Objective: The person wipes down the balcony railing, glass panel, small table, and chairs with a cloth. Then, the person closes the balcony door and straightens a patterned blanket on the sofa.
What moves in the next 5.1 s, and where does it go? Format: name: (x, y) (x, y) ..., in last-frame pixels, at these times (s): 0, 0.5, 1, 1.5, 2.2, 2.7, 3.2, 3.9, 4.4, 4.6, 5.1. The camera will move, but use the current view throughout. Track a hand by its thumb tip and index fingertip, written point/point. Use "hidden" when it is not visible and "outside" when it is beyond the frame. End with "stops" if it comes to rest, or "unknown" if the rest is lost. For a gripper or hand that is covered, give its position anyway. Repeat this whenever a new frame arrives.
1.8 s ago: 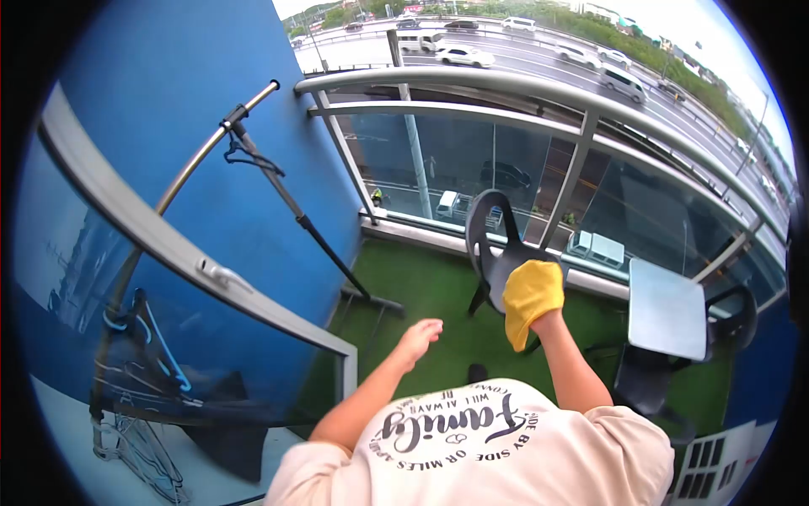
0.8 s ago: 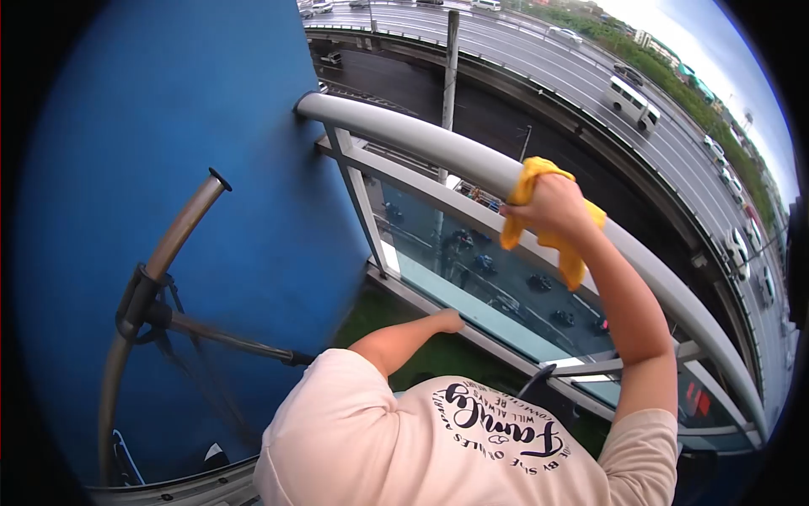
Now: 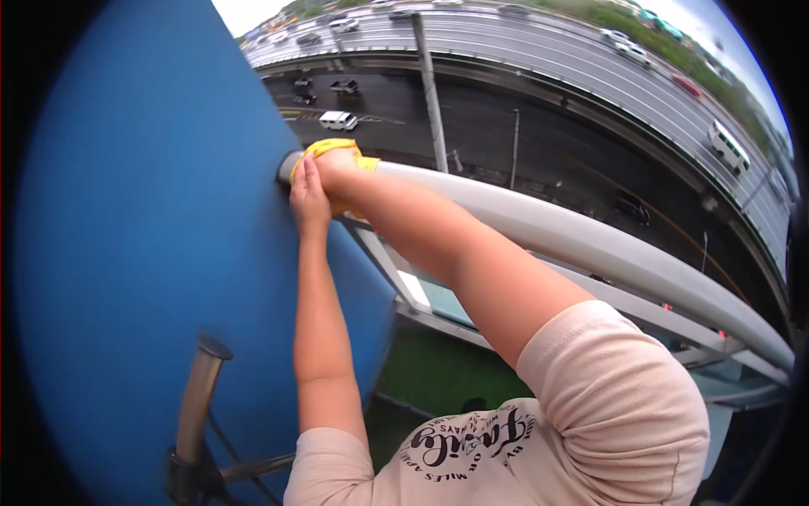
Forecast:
yellow cloth: (334, 162) (669, 280) (762, 332) (709, 330) (414, 222) (467, 245) (698, 327) (658, 339) (615, 328) (529, 300) (489, 283)
left hand: (309, 165)/(316, 158) (689, 263)/(674, 256) (772, 340)/(769, 328) (708, 349)/(715, 335) (412, 224)/(407, 216) (463, 240)/(456, 230) (708, 334)/(700, 329) (655, 351)/(670, 343) (606, 332)/(609, 314) (530, 296)/(519, 277) (504, 279)/(495, 269)
right hand: (320, 194)/(325, 177) (667, 307)/(685, 270) (760, 342)/(773, 321) (705, 345)/(709, 336) (419, 237)/(421, 229) (470, 256)/(472, 246) (701, 339)/(707, 328) (633, 348)/(652, 333) (599, 330)/(604, 318) (515, 313)/(516, 294) (486, 308)/(482, 289)

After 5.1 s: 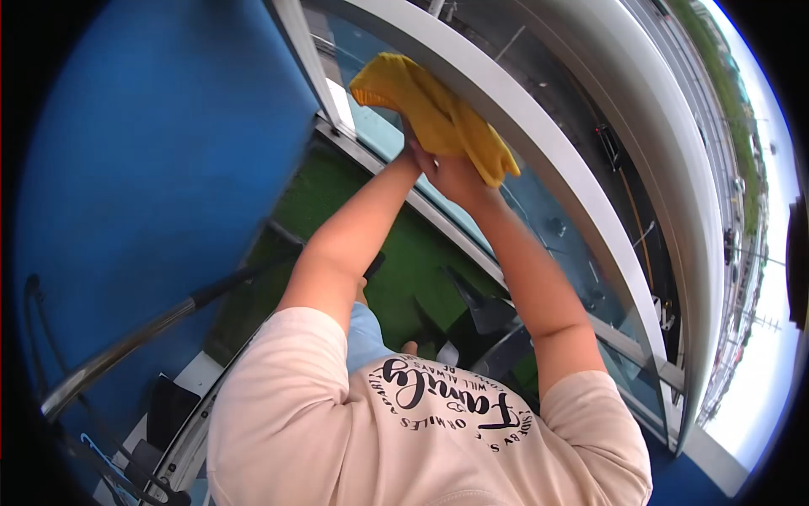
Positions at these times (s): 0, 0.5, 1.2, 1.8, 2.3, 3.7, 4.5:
yellow cloth: (436, 116) (602, 316) (378, 102) (502, 235) (389, 157) (543, 282) (585, 427)
left hand: (458, 123)/(451, 106) (602, 318)/(608, 305) (417, 119)/(397, 106) (495, 223)/(487, 218) (360, 155)/(358, 158) (387, 219)/(384, 223) (556, 341)/(552, 323)
right hand: (417, 148)/(422, 117) (582, 329)/(596, 317) (375, 130)/(373, 117) (506, 249)/(501, 235) (386, 166)/(385, 155) (552, 295)/(552, 285) (617, 426)/(616, 418)

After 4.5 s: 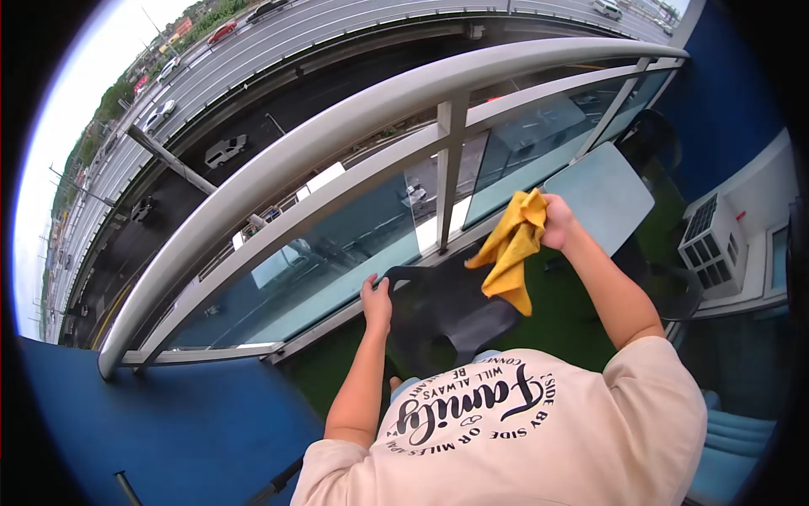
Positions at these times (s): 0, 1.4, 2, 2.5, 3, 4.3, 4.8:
yellow cloth: (512, 247) (605, 66) (644, 65) (643, 64) (580, 58) (577, 84) (632, 70)
black plastic chair: (445, 314) (578, 115) stops
left hand: (386, 276)/(380, 272) (603, 43)/(590, 38) (649, 46)/(641, 44) (644, 53)/(635, 46) (574, 66)/(566, 45) (583, 95)/(566, 92) (638, 75)/(630, 70)
right hand: (533, 194)/(514, 198) (603, 41)/(595, 36) (645, 44)/(641, 41) (640, 47)/(635, 43) (573, 50)/(564, 37) (581, 81)/(577, 76) (632, 63)/(631, 64)

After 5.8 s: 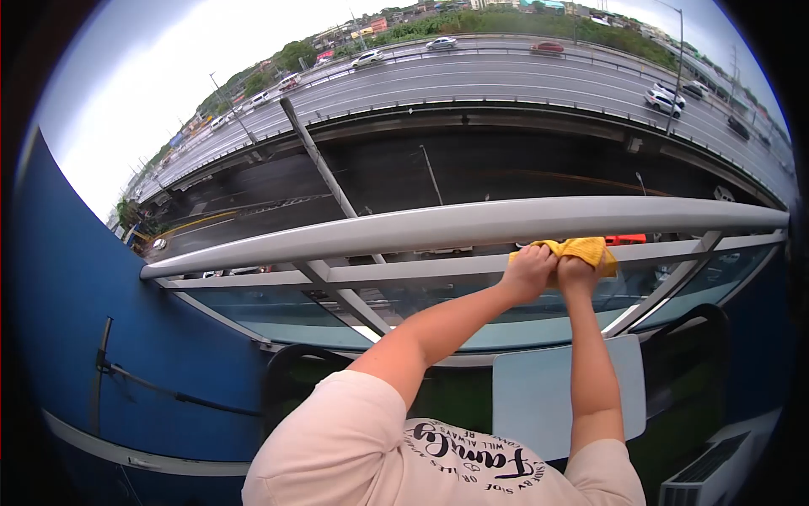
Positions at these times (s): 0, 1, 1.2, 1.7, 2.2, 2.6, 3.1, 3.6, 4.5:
yellow cloth: (571, 256) (634, 257) (694, 249) (525, 275) (693, 262) (564, 296) (681, 280) (553, 318) (601, 316)
left hand: (547, 275)/(552, 265) (587, 219)/(586, 196) (593, 216)/(586, 192) (607, 207)/(597, 186) (621, 207)/(614, 190) (693, 217)/(705, 197) (695, 212)/(699, 196) (697, 207)/(688, 181) (701, 210)/(692, 187)
right hand: (569, 253)/(579, 239) (608, 239)/(617, 233) (665, 227)/(672, 222) (532, 300)/(530, 290) (659, 248)/(669, 241) (562, 303)/(559, 297) (658, 267)/(666, 264) (543, 305)/(543, 305) (597, 311)/(599, 309)

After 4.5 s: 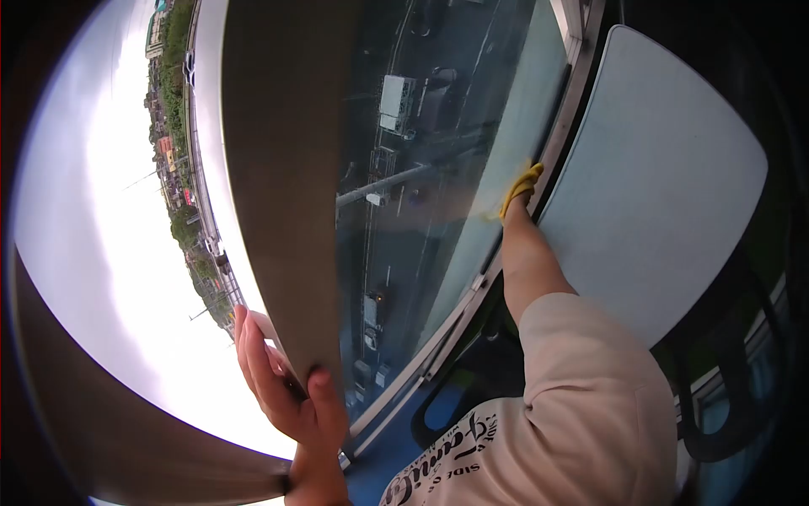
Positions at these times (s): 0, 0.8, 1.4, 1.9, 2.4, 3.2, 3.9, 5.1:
yellow cloth: (521, 188) (608, 238) (569, 299) (669, 185) (717, 211) (628, 329) (534, 376) (483, 367)
left hand: (310, 374)/(248, 329) (513, 275)/(499, 269) (495, 263)/(510, 264) (519, 250)/(505, 263) (524, 247)/(500, 269) (478, 404)/(468, 397) (436, 448)/(437, 443) (433, 441)/(437, 429)
right hand: (509, 196)/(512, 180) (590, 241)/(565, 223) (562, 310)/(545, 298) (646, 200)/(644, 166) (703, 205)/(714, 174) (644, 328)/(646, 316) (520, 362)/(524, 362) (485, 378)/(481, 365)

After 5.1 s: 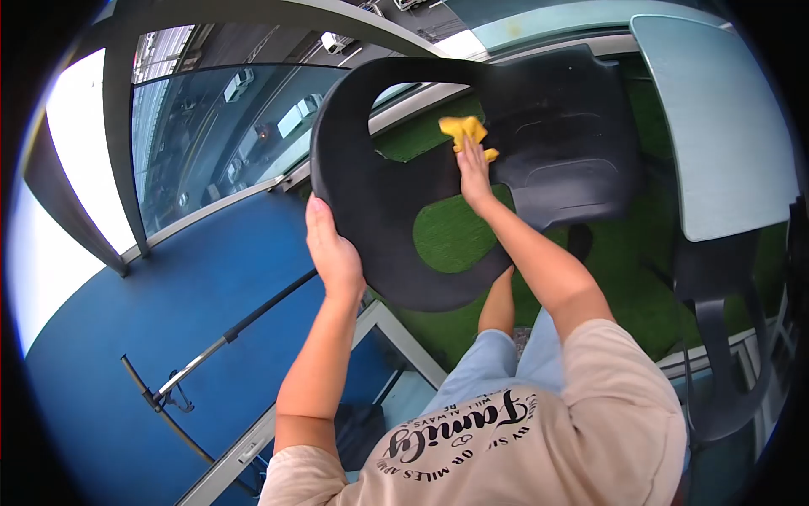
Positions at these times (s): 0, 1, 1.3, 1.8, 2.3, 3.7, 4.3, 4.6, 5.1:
yellow cloth: (466, 137) (375, 145) (515, 159) (599, 99) (402, 196) (662, 322) (767, 289) (769, 236) (701, 302)
black plastic chair: (474, 171) (479, 163) (478, 164) (478, 165) (485, 165) (507, 152) (538, 167) stops
black plastic chair: (718, 316) (718, 316) (718, 316) (718, 316) (718, 316) (718, 316) (709, 302) stops
left hand: (313, 201)/(331, 182) (325, 202)/(332, 188) (327, 200)/(334, 185) (332, 201)/(333, 185) (328, 194)/(334, 182) (343, 220)/(304, 195) (691, 361)/(680, 363) (698, 372)/(696, 372) (695, 373)/(693, 374)
right hand: (458, 157)/(461, 136) (391, 181)/(388, 159) (511, 170)/(515, 159) (581, 117)/(587, 90) (414, 225)/(406, 193) (673, 327)/(678, 309) (772, 286)/(771, 270) (774, 243)/(774, 225) (704, 306)/(696, 292)

